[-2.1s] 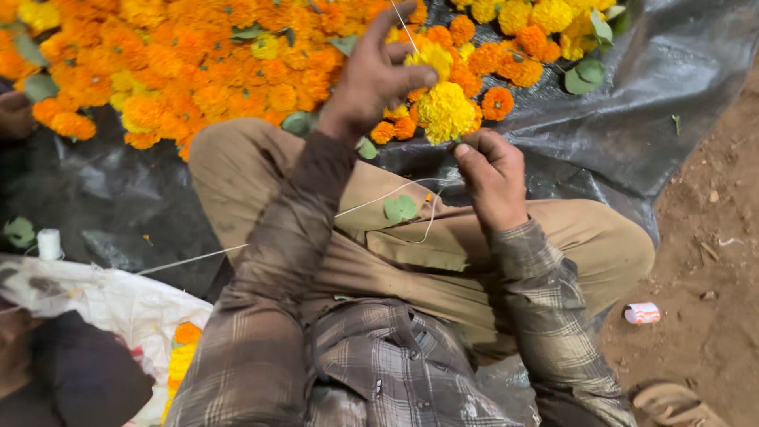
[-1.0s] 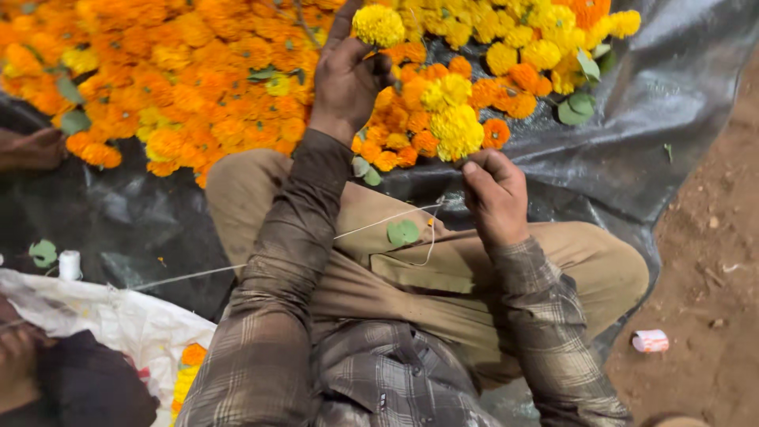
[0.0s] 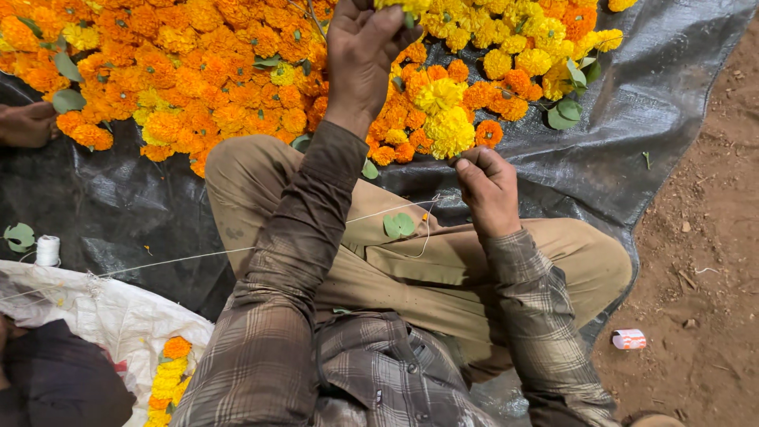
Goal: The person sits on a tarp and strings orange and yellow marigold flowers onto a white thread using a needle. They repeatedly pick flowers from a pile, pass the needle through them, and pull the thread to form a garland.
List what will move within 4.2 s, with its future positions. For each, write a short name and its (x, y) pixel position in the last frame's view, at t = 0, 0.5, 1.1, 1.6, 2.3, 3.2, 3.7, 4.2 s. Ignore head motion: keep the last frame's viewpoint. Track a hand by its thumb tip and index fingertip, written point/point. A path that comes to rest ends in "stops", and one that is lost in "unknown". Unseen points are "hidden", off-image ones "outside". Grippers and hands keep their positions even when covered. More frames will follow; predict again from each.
long metal needle: (432, 83) (430, 92) (451, 93) (454, 74) (430, 83) (405, 89) (418, 97) hidden
white thread: (358, 218) (372, 213) (367, 216) (356, 208) (357, 216) (385, 209) (398, 206) (271, 248)
strung bunch of yellow marigolds: (447, 121) (445, 126) (456, 124) (459, 115) (444, 124) (420, 119) (422, 131) (432, 228)
yellow marigold: (403, 5) (409, 15) (456, 80) (457, 66) (433, 79) (411, 81) (425, 90) (463, 209)
orange marigold: hidden hidden hidden hidden outside (394, 45) (421, 57) (482, 186)
left hand: (389, 16)/outside (399, 29)/(402, 24) (429, 66)/(438, 42) unknown
right hand: (462, 162)/(456, 167) (457, 165)/(452, 170) (463, 162)/(461, 172) (466, 150)/(463, 159) (456, 161)/(451, 165) (438, 164)/(432, 165) (434, 155)/(431, 154) (533, 162)/(528, 156)

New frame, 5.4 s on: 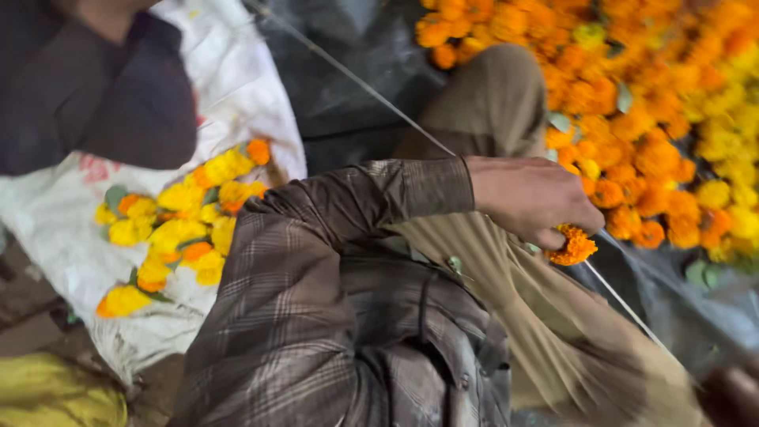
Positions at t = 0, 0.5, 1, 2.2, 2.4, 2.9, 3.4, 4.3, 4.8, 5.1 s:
long metal needle: hidden hidden hidden hidden outside outside outside outside (755, 234) outside
white thread: (403, 116) (534, 177) (491, 184) (587, 206) (606, 210) (585, 208) (577, 213) (568, 202) (535, 154) (533, 161)
yellow marigold: hidden (397, 81) (393, 107) (393, 107) hidden hidden hidden hidden hidden hidden
orange marigold: (572, 244) (425, 90) (406, 117) (406, 117) (406, 117) (406, 117) (406, 117) (406, 117) hidden hidden
small green leaf: hidden hidden hidden hidden hidden outside outside outside (709, 240) (677, 255)
left hand: (556, 237)/(568, 222) (412, 98)/(430, 75) (706, 363)/outside outside outside outside (752, 39)/(750, 33) outside (698, 232)/(707, 232) (669, 247)/(690, 235)

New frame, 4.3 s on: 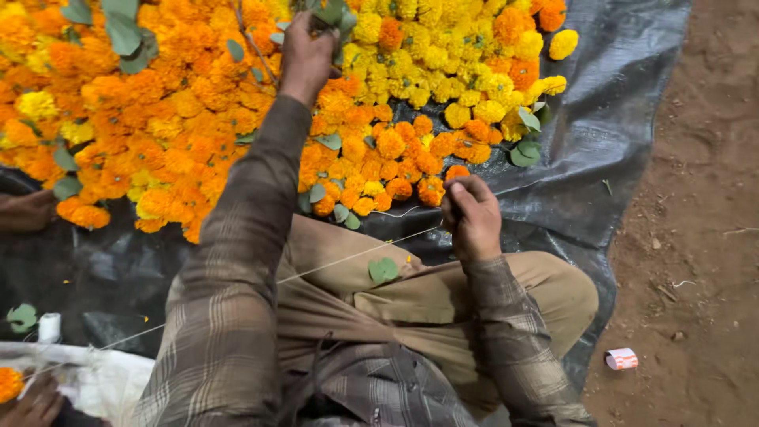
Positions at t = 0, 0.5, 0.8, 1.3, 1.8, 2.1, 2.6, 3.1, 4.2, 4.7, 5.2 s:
long metal needle: (459, 130) (446, 161) (452, 166) (452, 154) (381, 181) (386, 180) (435, 185) (456, 166) (533, 182) (469, 187) (491, 181)
white thread: (338, 261) (257, 286) (264, 287) (237, 332) (220, 333) (221, 327) (231, 298) (252, 278) (444, 243) (245, 293) (241, 292)
small green leaf: (330, 17) (427, 196) (424, 224) (418, 201) (346, 142) (357, 148) (436, 209) (453, 184) (530, 198) (467, 204) (498, 188)
broad green leaves: hidden hidden hidden hidden hidden hidden hidden hidden (495, 163) (432, 255) (389, 251)
left hand: (330, 29)/(331, 20) (414, 201)/(418, 194) (408, 230)/(412, 207) (405, 201)/(402, 198) (338, 147)/(334, 144) (347, 158)/(342, 157) (389, 208)/(403, 173) (393, 135)/(393, 126) (505, 137)/(495, 133) (434, 251)/(434, 241) (392, 253)/(402, 243)
right hand: (457, 188)/(449, 188) (448, 205)/(442, 200) (432, 219)/(431, 215) (451, 206)/(434, 212) (413, 226)/(404, 218) (414, 225)/(406, 217) (440, 236)/(431, 232) (449, 218)/(441, 214) (506, 226)/(502, 216) (480, 220)/(477, 218) (493, 208)/(490, 204)

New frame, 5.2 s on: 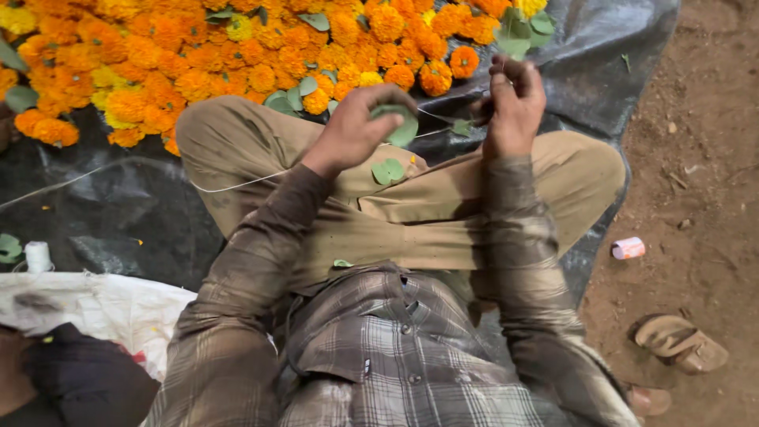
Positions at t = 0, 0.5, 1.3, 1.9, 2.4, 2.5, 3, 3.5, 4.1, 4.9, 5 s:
long metal needle: (505, 36) (435, 63) (406, 72) (391, 65) hidden hidden hidden (486, 80) (493, 72) (429, 51) (430, 55)
white thread: (237, 185) (255, 179) (243, 182) (233, 186) (259, 181) (283, 176) (315, 169) (251, 179) (261, 154) (222, 179) (223, 183)
small green leaf: (512, 43) (438, 76) (413, 80) (403, 89) hidden hidden hidden hidden hidden hidden hidden
broad green leaves: (395, 123) (413, 89) (354, 32) (368, 4) (457, 93) (498, 69) (497, 82) (496, 97) (503, 100) (449, 106) (448, 111)
left hand: (399, 124)/(408, 113) (410, 92)/(407, 68) (362, 32)/(354, 27) (356, 18)/(347, 14) (409, 90)/(416, 57) (430, 46)/(426, 20) (413, 81)/(410, 63) (352, 54)/(348, 60) (404, 47)/(410, 36) outside outside
right hand: (506, 70)/(503, 66) (447, 107)/(442, 103) (438, 110)/(433, 107) (430, 118)/(424, 116) (464, 111)/(464, 104) (490, 95)/(488, 90) (527, 78)/(519, 89) (498, 114)/(496, 100) (502, 118)/(500, 98) (455, 122)/(452, 109) (454, 123)/(451, 113)

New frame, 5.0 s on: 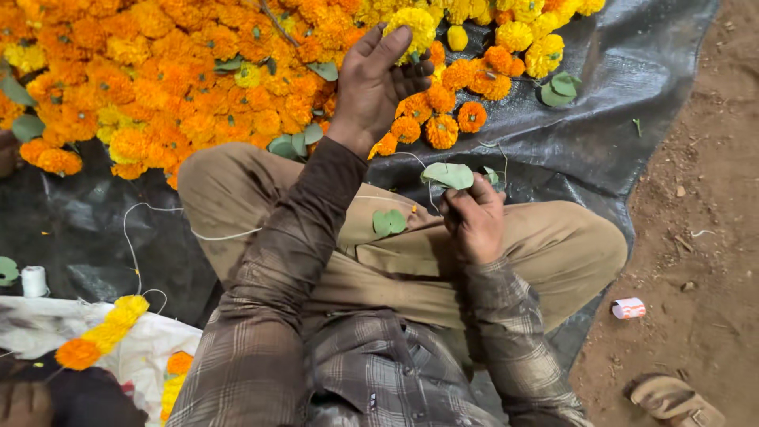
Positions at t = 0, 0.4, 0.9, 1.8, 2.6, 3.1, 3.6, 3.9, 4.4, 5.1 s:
long metal needle: (434, 122) (428, 127) (428, 129) (461, 134) (473, 129) (421, 124) (413, 134) (423, 131) (446, 124) (429, 132)
white thread: (225, 237) (227, 239) (227, 241) (258, 232) (224, 234) (228, 240) (226, 240) (230, 242) (237, 216) (229, 239)
broad green leaves: (448, 176) (446, 177) (446, 178) (467, 191) (468, 179) (443, 180) (440, 184) (444, 185) (449, 180) (447, 188)
yellow marigold: (410, 31) (402, 45) (398, 46) (466, 166) (471, 156) (436, 159) (430, 165) (434, 163) (448, 162) (442, 169)
yellow marigold: hidden hidden hidden hidden hidden (383, 53) (374, 63) (410, 97) (446, 139) (434, 149)
left hand: (397, 35)/(404, 30) (387, 50)/(398, 43) (384, 51)/(395, 42) (449, 168)/(465, 153) (425, 93)/(439, 87) (375, 60)/(385, 42) (375, 75)/(377, 49) (421, 118)/(407, 69) (457, 36)/(451, 24) (394, 62)/(400, 50)
right hand: (453, 189)/(451, 177) (453, 191)/(449, 181) (453, 191)/(450, 182) (464, 197)/(464, 184) (471, 187)/(470, 172) (444, 190)/(442, 180) (440, 192)/(437, 185) (443, 195)/(441, 182) (451, 187)/(451, 174) (446, 193)/(445, 181)

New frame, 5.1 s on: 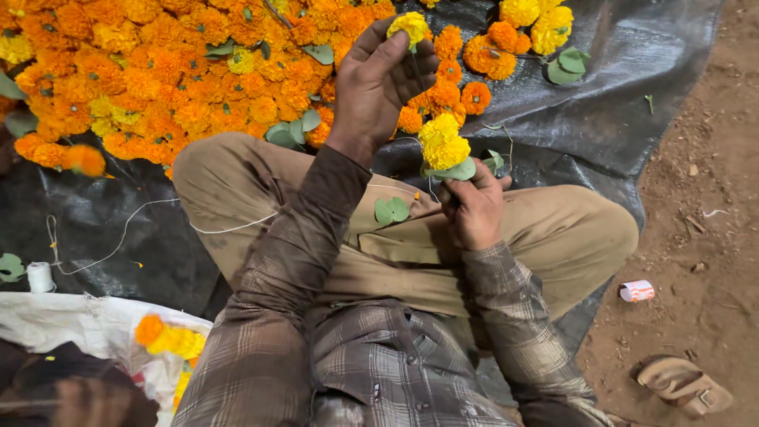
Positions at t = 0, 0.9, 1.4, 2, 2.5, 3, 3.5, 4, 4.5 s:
long metal needle: (433, 113) (425, 112) (452, 102) (470, 92) (410, 109) (402, 108) (400, 114) (432, 87) (408, 100)
white thread: (231, 229) (242, 227) (273, 207) (206, 179) (210, 232) (212, 233) (248, 225) (237, 208) (210, 226)
broad green leaves: (453, 171) (448, 173) (454, 172) (466, 166) (444, 177) (441, 180) (428, 185) (442, 174) (437, 175)
yellow marigold: (447, 152) (441, 154) (453, 151) (468, 145) (434, 157) (428, 160) (417, 165) (439, 155) (428, 155)
yellow marigold: (439, 130) (433, 132) (457, 130) (470, 125) (428, 139) (420, 143) (410, 145) (437, 134) (421, 135)
yellow marigold: (408, 27) (407, 57) (460, 105) (471, 104) (419, 122) (409, 129) (404, 129) (435, 120) (416, 121)
yellow marigold: hidden hidden hidden (455, 20) (341, 34) (340, 30) (407, 106) (433, 99) (409, 102)
left hand: (395, 38)/(401, 24) (417, 78)/(414, 53) (458, 108)/(465, 73) (458, 1)/(456, 6) (320, 28)/(336, 8) (308, 14)/(342, 13) (388, 90)/(406, 97) (470, 49)/(470, 24) (360, 15)/outside
right hand: (452, 177)/(451, 164) (450, 179)/(445, 166) (455, 179)/(449, 175) (465, 174)/(463, 162) (444, 184)/(438, 174) (443, 186)/(437, 183) (430, 192)/(422, 187) (443, 180)/(439, 169) (439, 183)/(433, 173)

